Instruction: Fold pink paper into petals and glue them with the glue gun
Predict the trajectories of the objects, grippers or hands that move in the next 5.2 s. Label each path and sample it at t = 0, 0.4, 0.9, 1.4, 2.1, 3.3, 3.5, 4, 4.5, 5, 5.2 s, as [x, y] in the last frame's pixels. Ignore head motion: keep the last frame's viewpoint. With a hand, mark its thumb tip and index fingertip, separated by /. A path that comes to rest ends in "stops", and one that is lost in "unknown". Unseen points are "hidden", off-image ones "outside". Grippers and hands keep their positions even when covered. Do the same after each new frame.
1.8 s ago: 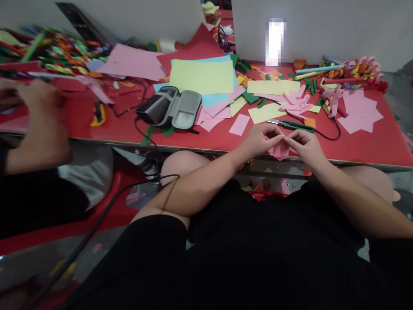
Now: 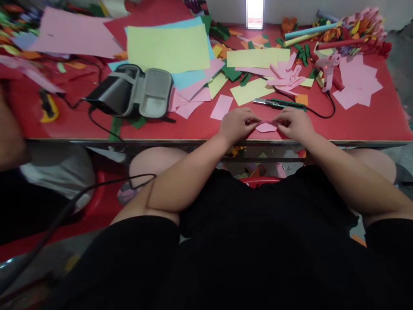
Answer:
left hand: [261, 121]/[261, 123] [260, 122]/[260, 126] [259, 123]/[259, 127] [254, 127]/[257, 126] [262, 135]/[265, 131] [260, 126]/[260, 127] [262, 126]/[265, 123] [265, 127]/[265, 127] [266, 127]/[267, 125] [264, 130]/[266, 126] [263, 133]/[266, 124]
right hand: [273, 123]/[272, 124] [277, 120]/[270, 123] [276, 120]/[270, 123] [279, 121]/[270, 123] [277, 127]/[274, 126] [273, 127]/[271, 127] [271, 127]/[270, 127] [274, 127]/[272, 127] [274, 126]/[273, 128] [273, 132]/[270, 123] [269, 142]/[272, 121]

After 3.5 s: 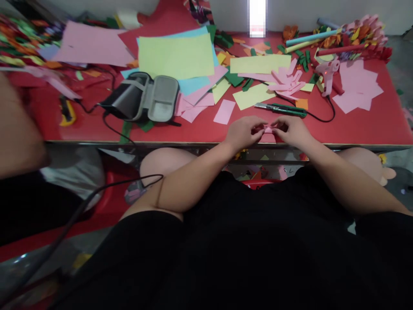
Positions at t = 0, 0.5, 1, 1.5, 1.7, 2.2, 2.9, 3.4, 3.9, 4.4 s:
left hand: [263, 130]/[266, 127] [266, 131]/[266, 130] [266, 130]/[268, 129] [265, 133]/[267, 129] [264, 137]/[267, 127] [264, 140]/[269, 131] [265, 139]/[268, 130] [264, 140]/[269, 130] [267, 137]/[268, 131] [271, 134]/[271, 133]
right hand: [272, 130]/[270, 130] [275, 130]/[273, 131] [275, 130]/[274, 132] [274, 135]/[271, 127] [269, 145]/[273, 125] [277, 132]/[272, 128] [278, 134]/[276, 135] [278, 133]/[280, 136] [275, 133]/[279, 136] [276, 135]/[276, 136]

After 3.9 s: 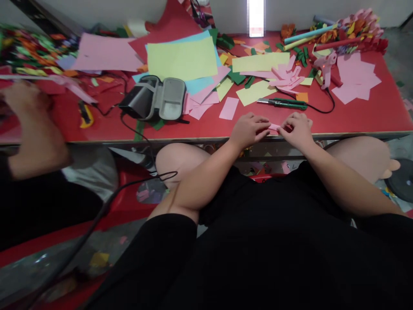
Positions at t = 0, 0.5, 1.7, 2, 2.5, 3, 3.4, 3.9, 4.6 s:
left hand: [269, 131]/[270, 126] [273, 128]/[273, 128] [269, 127]/[272, 127] [269, 128]/[274, 126] [267, 130]/[271, 128] [266, 136]/[270, 126] [267, 134]/[271, 126] [270, 128]/[271, 121] [285, 121]/[277, 128]
right hand: [277, 127]/[281, 131] [278, 129]/[279, 130] [280, 127]/[276, 128] [280, 126]/[276, 126] [278, 127]/[276, 126] [279, 132]/[272, 129] [286, 136]/[280, 131] [275, 127]/[273, 122] [275, 121]/[280, 109]

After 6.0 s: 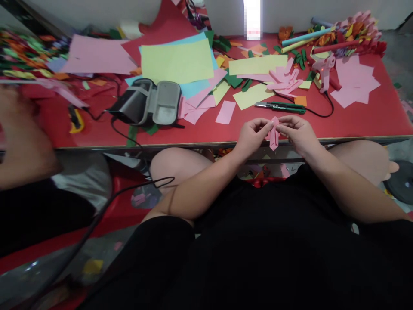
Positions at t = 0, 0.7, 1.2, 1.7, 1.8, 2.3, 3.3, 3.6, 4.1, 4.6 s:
pink paper petal: [274, 134] [274, 134] [270, 132] [268, 130] [268, 131] [269, 132] [285, 94] [268, 123] [265, 130] [265, 130]
small pink paper rectangle: [226, 113] [226, 113] [226, 113] [226, 113] [226, 113] [226, 113] [228, 105] [247, 115] [244, 117] [243, 115]
folded pink paper petal: hidden hidden hidden hidden hidden hidden hidden hidden [282, 92] [274, 87]
left hand: [277, 121]/[273, 128] [279, 122]/[275, 128] [278, 118]/[272, 132] [276, 114]/[268, 131] [276, 114]/[268, 131] [278, 118]/[269, 132] [239, 127]/[232, 112] [250, 143]/[254, 124] [242, 125]/[243, 119] [244, 127]/[248, 125]
right hand: [272, 129]/[277, 122] [270, 127]/[279, 124] [263, 133]/[274, 134] [262, 135]/[271, 136] [262, 135]/[270, 136] [262, 136]/[271, 137] [274, 111]/[286, 113] [270, 134]/[275, 133] [287, 97]/[287, 94] [283, 90]/[279, 92]

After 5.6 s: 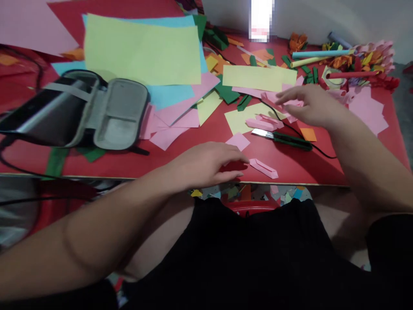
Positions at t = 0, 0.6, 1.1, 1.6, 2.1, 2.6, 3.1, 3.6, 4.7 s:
small pink paper rectangle: [237, 144] [237, 144] [234, 142] [232, 151] [254, 158] [271, 149] [267, 153] [269, 146] [261, 158]
small pink paper rectangle: [165, 138] [165, 138] [165, 138] [165, 138] [165, 138] [165, 136] [183, 140] [225, 144] [218, 154]
left hand: [241, 172]/[247, 166] [238, 166]/[242, 161] [229, 154]/[227, 143] [225, 157]/[223, 150] [264, 161]/[260, 155] [208, 161]/[195, 142] [203, 173]/[202, 154] [231, 159]/[234, 138] [262, 161]/[257, 153]
right hand: [288, 97]/[281, 98] [291, 112]/[291, 113] [289, 118]/[283, 109] [277, 151]/[270, 143] [251, 180]/[259, 165] [273, 162]/[282, 158] [273, 162]/[282, 163] [267, 162]/[275, 159] [259, 167]/[268, 163]

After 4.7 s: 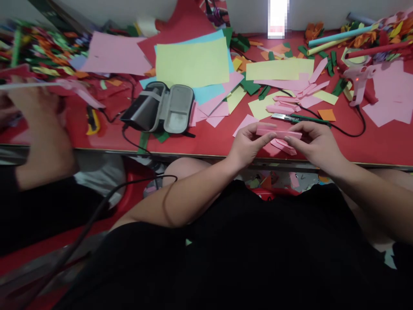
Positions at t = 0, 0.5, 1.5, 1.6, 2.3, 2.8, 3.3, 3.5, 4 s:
small pink paper rectangle: [279, 132] [279, 133] [280, 140] [281, 141] [283, 141] [280, 144] [281, 145] [281, 150] [278, 147]
left hand: [280, 133]/[275, 130] [280, 132]/[276, 132] [280, 144]/[272, 147] [281, 144]/[272, 147] [277, 143]/[277, 146] [277, 151]/[280, 148] [282, 147]/[279, 151] [277, 151]/[279, 148] [279, 146]/[273, 149]
right hand: [277, 138]/[286, 138] [283, 134]/[285, 137] [273, 144]/[282, 143] [272, 145]/[282, 144] [290, 140]/[285, 142] [281, 146]/[283, 149] [283, 148]/[281, 149] [277, 151]/[280, 150] [276, 146]/[278, 147]

